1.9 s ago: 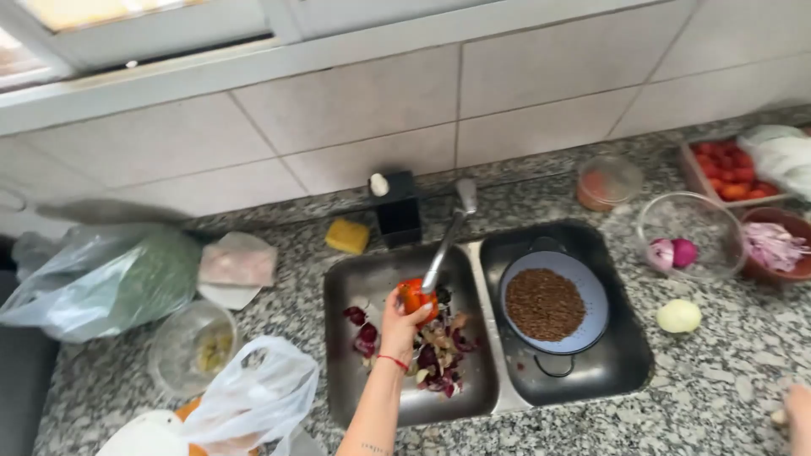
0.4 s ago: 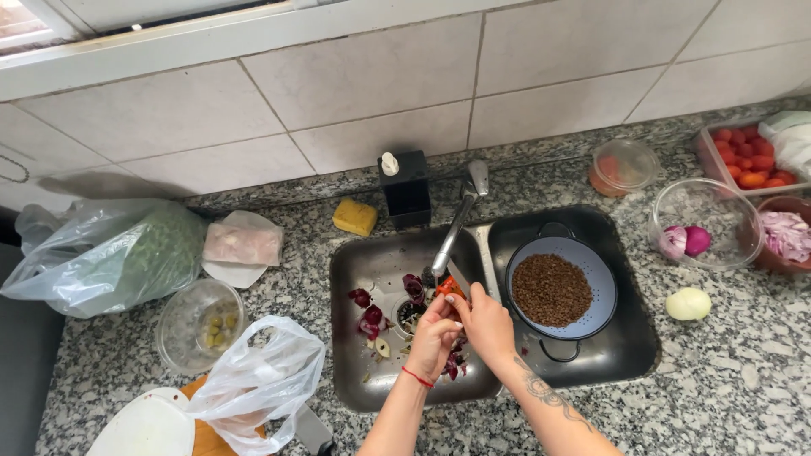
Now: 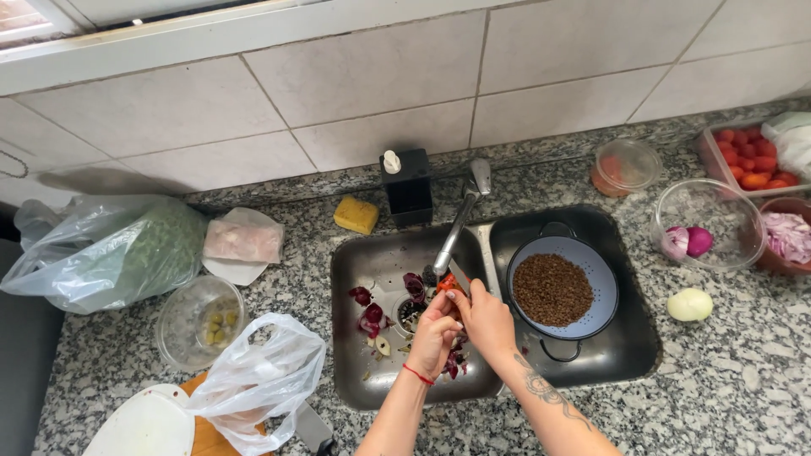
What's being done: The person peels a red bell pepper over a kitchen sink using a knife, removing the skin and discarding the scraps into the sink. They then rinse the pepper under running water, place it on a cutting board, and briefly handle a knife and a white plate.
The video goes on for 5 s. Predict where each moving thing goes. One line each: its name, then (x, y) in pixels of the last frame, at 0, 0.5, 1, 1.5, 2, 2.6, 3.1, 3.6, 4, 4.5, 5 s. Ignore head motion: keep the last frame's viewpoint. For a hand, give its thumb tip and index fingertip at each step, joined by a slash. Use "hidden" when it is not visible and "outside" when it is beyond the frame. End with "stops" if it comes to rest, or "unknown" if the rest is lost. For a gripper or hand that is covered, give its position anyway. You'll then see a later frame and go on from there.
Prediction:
red bell pepper: (447, 285) (453, 278) (443, 288) (447, 284) (450, 285) (450, 283) (447, 280) (424, 287) (440, 285) (446, 278) (448, 274)
small knife with pale handle: (461, 280) (442, 282) (450, 282) (452, 281) (451, 282) (438, 282) (439, 280) (446, 289) (465, 270) (458, 279) (439, 279)
left hand: (460, 327)/(463, 284) (450, 329)/(456, 294) (431, 292)/(441, 288) (439, 290)/(448, 286) (442, 293)/(450, 291) (438, 295)/(444, 291) (434, 290)/(442, 287) (414, 282)/(420, 275) (439, 292)/(438, 274) (445, 311)/(442, 274) (440, 316)/(441, 270)
right hand: (453, 291)/(473, 304) (442, 296)/(460, 306) (439, 300)/(463, 300) (446, 295)/(465, 300) (447, 297)/(468, 299) (444, 298)/(461, 302) (438, 293)/(458, 302) (444, 269)/(445, 302) (454, 276)/(462, 290) (445, 287)/(468, 295) (437, 287)/(461, 299)

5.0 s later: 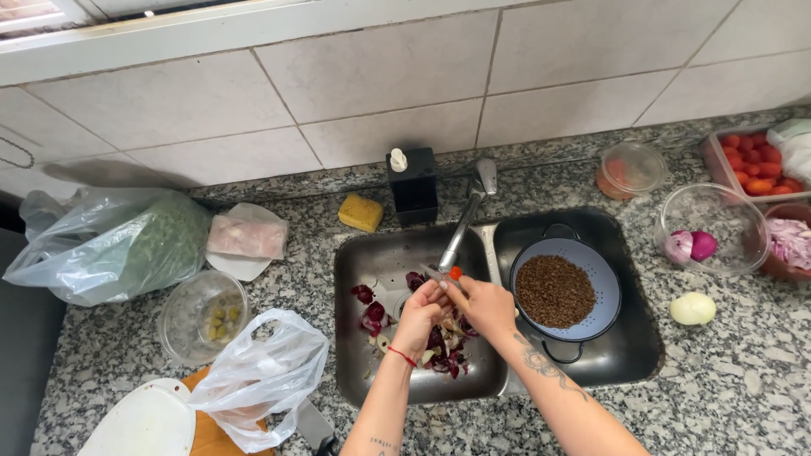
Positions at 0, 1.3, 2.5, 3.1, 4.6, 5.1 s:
red bell pepper: (452, 275) (429, 289) (439, 292) (441, 286) (436, 280) (443, 292)
small knife with pale handle: (444, 280) (461, 292) (470, 265) (456, 283) (439, 295) (441, 284)
left hand: (444, 316)/(445, 270) (439, 296)/(424, 275) (444, 296)/(440, 287) (453, 301)/(453, 306) (436, 319)/(433, 273) (420, 285)/(421, 271)
right hand: (441, 288)/(464, 300) (437, 297)/(447, 287) (467, 276)/(462, 292) (448, 295)/(467, 299) (447, 300)/(461, 304) (447, 291)/(457, 297)

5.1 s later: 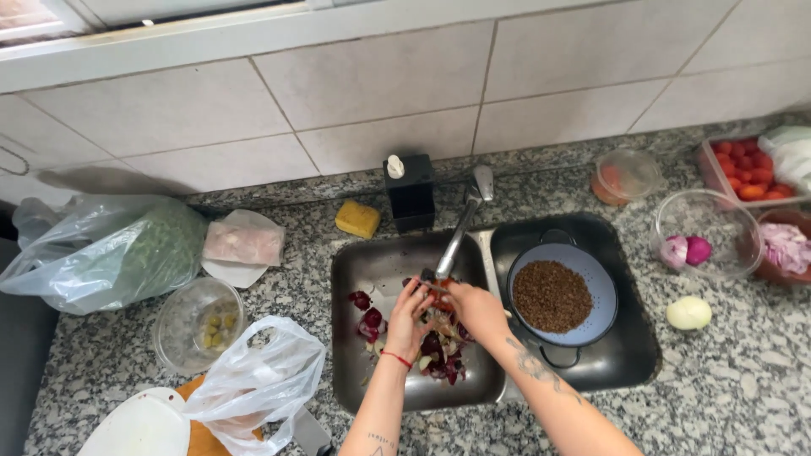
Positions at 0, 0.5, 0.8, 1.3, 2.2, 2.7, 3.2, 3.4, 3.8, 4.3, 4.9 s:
small knife with pale handle: (438, 289) (469, 288) (479, 302) (481, 291) (442, 306) (439, 316) (440, 309) (451, 299) (453, 298) (463, 289) (453, 271)
left hand: (417, 289)/(418, 275) (417, 282)/(422, 273) (448, 301)/(450, 297) (437, 291)/(431, 297) (439, 317)/(428, 279) (431, 325)/(426, 286) (432, 318)/(424, 279) (438, 319)/(433, 275) (431, 312)/(426, 273) (450, 297)/(443, 287) (439, 291)/(440, 285)
right hand: (444, 295)/(454, 301) (468, 303)/(466, 289) (486, 321)/(486, 303) (490, 307)/(482, 294) (472, 329)/(456, 310) (471, 337)/(455, 317) (473, 333)/(458, 313) (475, 323)/(459, 302) (476, 324)/(460, 303) (456, 292)/(455, 285) (440, 292)/(444, 285)

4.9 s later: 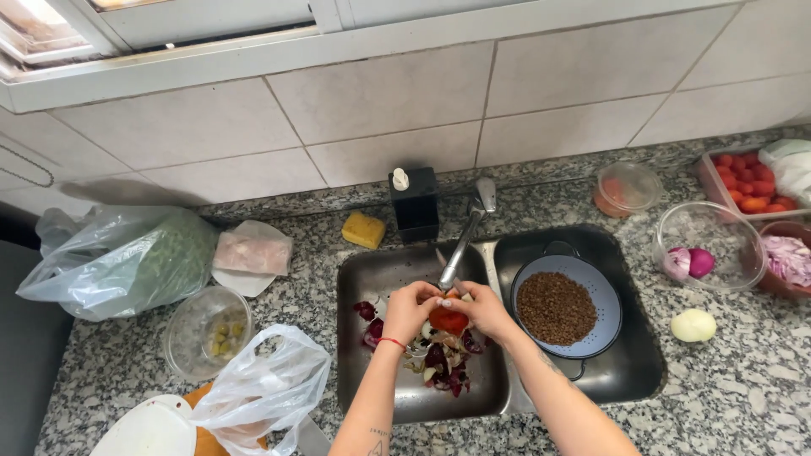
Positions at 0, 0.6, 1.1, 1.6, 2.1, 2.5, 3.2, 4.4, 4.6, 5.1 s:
small knife with pale handle: (455, 281) (460, 283) (464, 284) (476, 284) (467, 287) (475, 281) stops
left hand: (441, 301)/(442, 295) (439, 301)/(442, 296) (433, 299)/(435, 297) (445, 298)/(446, 297) (439, 281)/(442, 285) (451, 296)/(448, 290) (443, 301)/(447, 297) (446, 300)/(450, 292) (443, 301)/(448, 292) (454, 305)/(453, 298)
right hand: (442, 301)/(446, 295) (441, 299)/(445, 292) (446, 297)/(448, 296) (457, 290)/(458, 290) (446, 301)/(452, 297) (453, 277)/(456, 292) (452, 275)/(449, 286) (457, 283)/(457, 288) stops

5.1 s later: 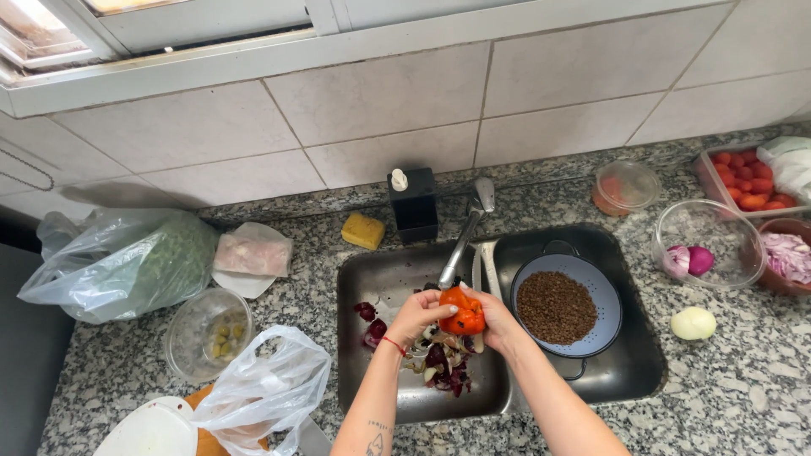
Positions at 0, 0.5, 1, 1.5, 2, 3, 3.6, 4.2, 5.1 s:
red bell pepper: (461, 312) (455, 296) (448, 305) (451, 306) (455, 303) (464, 295) (463, 294) (437, 301) (441, 303)
small knife with pale handle: (478, 277) (480, 282) (493, 282) (474, 278) (481, 279) (501, 274) (500, 273) (470, 274) (471, 280)
left hand: (456, 305)/(454, 298) (445, 298)/(447, 282) (442, 303)/(449, 291) (442, 304)/(446, 299) (447, 301)/(450, 297) (439, 301)/(446, 297) (445, 306)/(450, 297) (443, 298)/(440, 289) (437, 294)/(441, 291)
right hand: (458, 282)/(455, 292) (460, 286)/(460, 287) (464, 296)/(465, 287) (449, 298)/(453, 292) (458, 290)/(459, 288) (483, 271)/(485, 279) (481, 270)/(481, 280) (449, 294)/(451, 293) (446, 301)/(450, 297)

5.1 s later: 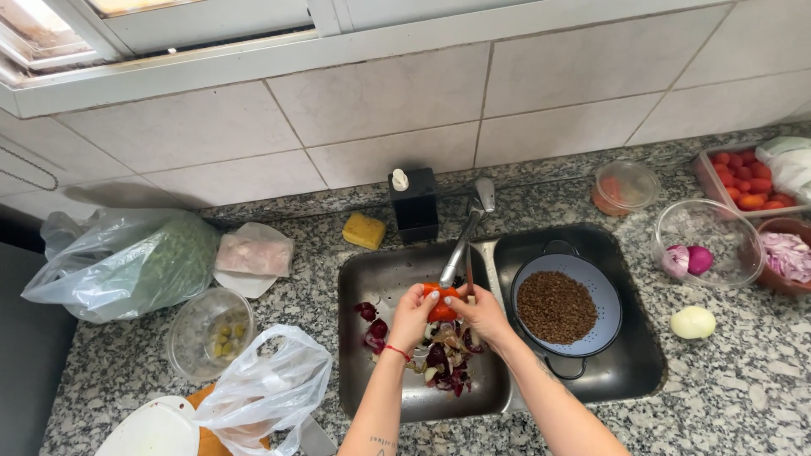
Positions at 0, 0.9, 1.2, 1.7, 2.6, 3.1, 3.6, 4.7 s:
red bell pepper: (441, 301) (442, 298) (440, 296) (441, 297) (443, 292) (440, 294) (437, 296) (428, 288)
left hand: (437, 292)/(440, 290) (435, 291)/(442, 286) (433, 289)/(440, 283) (434, 289)/(442, 284) (437, 290)/(441, 279) (435, 290)/(437, 277) (429, 289)/(433, 276) (439, 298)/(421, 271)

